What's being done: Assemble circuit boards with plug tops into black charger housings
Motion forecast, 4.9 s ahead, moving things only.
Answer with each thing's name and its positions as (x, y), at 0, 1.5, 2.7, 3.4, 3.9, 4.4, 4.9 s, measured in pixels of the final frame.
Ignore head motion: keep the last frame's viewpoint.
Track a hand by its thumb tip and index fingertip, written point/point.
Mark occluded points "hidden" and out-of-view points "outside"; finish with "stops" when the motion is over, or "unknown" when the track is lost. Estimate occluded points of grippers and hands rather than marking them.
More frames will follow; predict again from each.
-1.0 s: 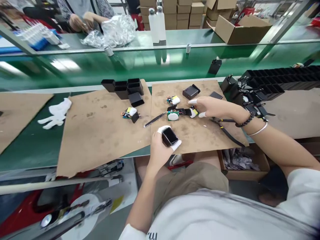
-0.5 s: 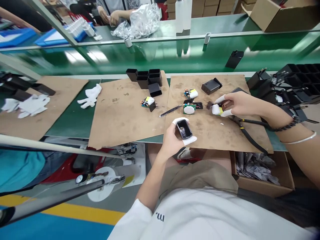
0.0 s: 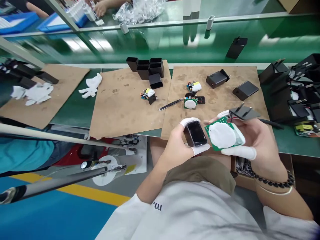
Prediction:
black charger housing: (195, 134) (200, 149) (199, 150) (181, 153) (185, 153) (187, 153) (189, 154)
green circuit board with plug top: (225, 133) (219, 151) (210, 152) (196, 154) (201, 155) (203, 155) (205, 159)
left hand: (211, 147)/(199, 123) (214, 159)/(217, 135) (220, 168)/(216, 134) (199, 169)/(197, 137) (201, 167)/(201, 138) (205, 168)/(204, 138) (207, 171)/(206, 140)
right hand: (213, 153)/(224, 120) (213, 167)/(223, 139) (210, 159)/(210, 144) (190, 168)/(196, 144) (197, 174)/(204, 151) (198, 168)/(208, 152) (203, 165)/(206, 147)

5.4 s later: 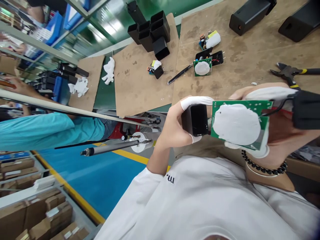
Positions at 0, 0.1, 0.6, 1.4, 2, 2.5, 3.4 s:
black charger housing: (195, 120) (195, 119) (193, 123) (191, 125) (190, 126) (188, 118) (191, 116)
green circuit board with plug top: (240, 125) (232, 122) (215, 130) (212, 130) (209, 130) (204, 121) (198, 115)
left hand: (213, 139)/(214, 107) (213, 139)/(211, 104) (221, 140)/(216, 103) (216, 142)/(217, 106) (211, 140)/(215, 106) (210, 136)/(208, 103) (206, 132)/(202, 102)
right hand: (229, 139)/(237, 99) (230, 146)/(242, 99) (207, 144)/(223, 107) (211, 138)/(215, 111) (210, 136)/(210, 117) (205, 125)/(203, 107) (215, 112)/(219, 89)

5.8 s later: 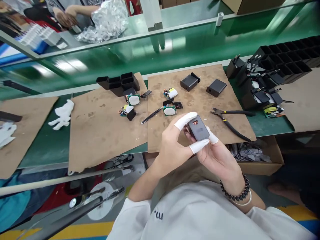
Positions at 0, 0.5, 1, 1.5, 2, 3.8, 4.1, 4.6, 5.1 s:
black charger housing: (198, 128) (189, 134) (186, 134) (178, 134) (181, 131) (175, 146) (170, 146) (165, 122) hidden
green circuit board with plug top: hidden (200, 128) (194, 130) (188, 133) (189, 130) hidden hidden hidden hidden
left hand: (207, 142)/(199, 115) (187, 141)/(187, 124) (191, 142)/(179, 129) (189, 143)/(176, 133) (193, 138)/(180, 127) (199, 158)/(177, 127) (172, 146)/(172, 128) (168, 134)/(163, 121) (149, 132)/(152, 129)
right hand: (202, 123)/(193, 124) (198, 134)/(204, 127) (188, 141)/(191, 132) (187, 140)/(187, 136) (189, 134)/(186, 131) (187, 134)/(181, 137) (188, 146)/(187, 136) (179, 120)/(169, 110) unknown

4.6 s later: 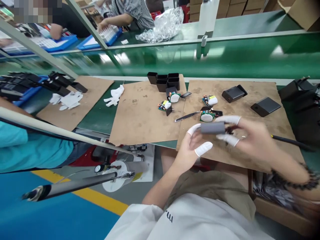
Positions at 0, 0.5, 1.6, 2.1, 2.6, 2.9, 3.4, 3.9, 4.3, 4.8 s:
black charger housing: (213, 128) hidden (214, 64) stops
green circuit board with plug top: (174, 97) (174, 97) (174, 97) (176, 96) (210, 116) (244, 136) (240, 135) (247, 154) (246, 162) (245, 164)
black charger housing: hidden hidden (167, 125) (189, 131) (188, 131) (188, 131) (188, 131) (214, 147) (222, 153) (224, 155)
left hand: (209, 141)/(201, 126) (180, 131)/(183, 129) (183, 132)/(168, 120) (185, 135)/(186, 126) (198, 141)/(177, 120) (196, 138)/(178, 120) (198, 136)/(180, 120) (218, 158)/(218, 131) (224, 164)/(233, 134) (225, 167)/(240, 135)

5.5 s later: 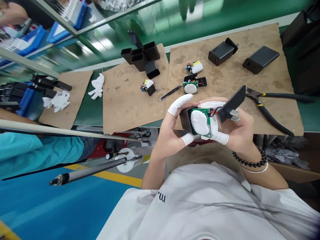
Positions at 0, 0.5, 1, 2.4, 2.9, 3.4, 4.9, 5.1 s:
green circuit board with plug top: (202, 123) (201, 123) (199, 124) (205, 124) (207, 105) (211, 107) hidden hidden
black charger housing: (187, 120) (187, 121) (187, 121) (201, 128) (203, 113) (209, 110) stops
left hand: (203, 132)/(191, 96) (203, 134)/(192, 96) (201, 136)/(189, 96) (205, 145)/(200, 115) (214, 122)/(202, 104) (187, 120)/(182, 105) (209, 120)/(201, 103) (209, 120)/(201, 103)
right hand: (201, 133)/(201, 111) (199, 133)/(202, 111) (200, 133)/(201, 114) (217, 118)/(211, 112) (214, 108)/(212, 110) (205, 118)/(199, 109) (206, 109)/(198, 101) (204, 110)/(200, 99)

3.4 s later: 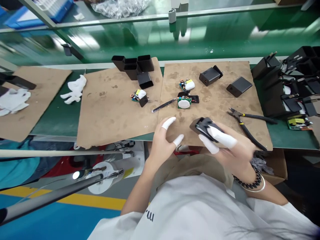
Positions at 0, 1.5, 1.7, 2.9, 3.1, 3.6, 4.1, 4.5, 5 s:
green circuit board with plug top: (206, 127) hidden hidden hidden hidden hidden hidden (193, 139) hidden
black charger housing: (202, 127) (199, 125) (200, 125) (201, 125) (201, 124) (198, 130) (198, 136) (187, 137) (200, 64)
left hand: (180, 134)/(176, 118) (200, 134)/(193, 118) (200, 134)/(194, 118) (179, 132)/(174, 119) (184, 135)/(178, 120) (208, 135)/(194, 113) (213, 146)/(195, 118) (179, 127)/(193, 133) (152, 92)/(155, 79)
right hand: (198, 134)/(194, 126) (199, 126)/(193, 118) (197, 126)/(194, 115) (199, 129)/(199, 127) (197, 128)/(199, 125) (206, 122)/(194, 123) (209, 124)/(193, 128) (216, 123)/(204, 127) (204, 67)/(206, 56)

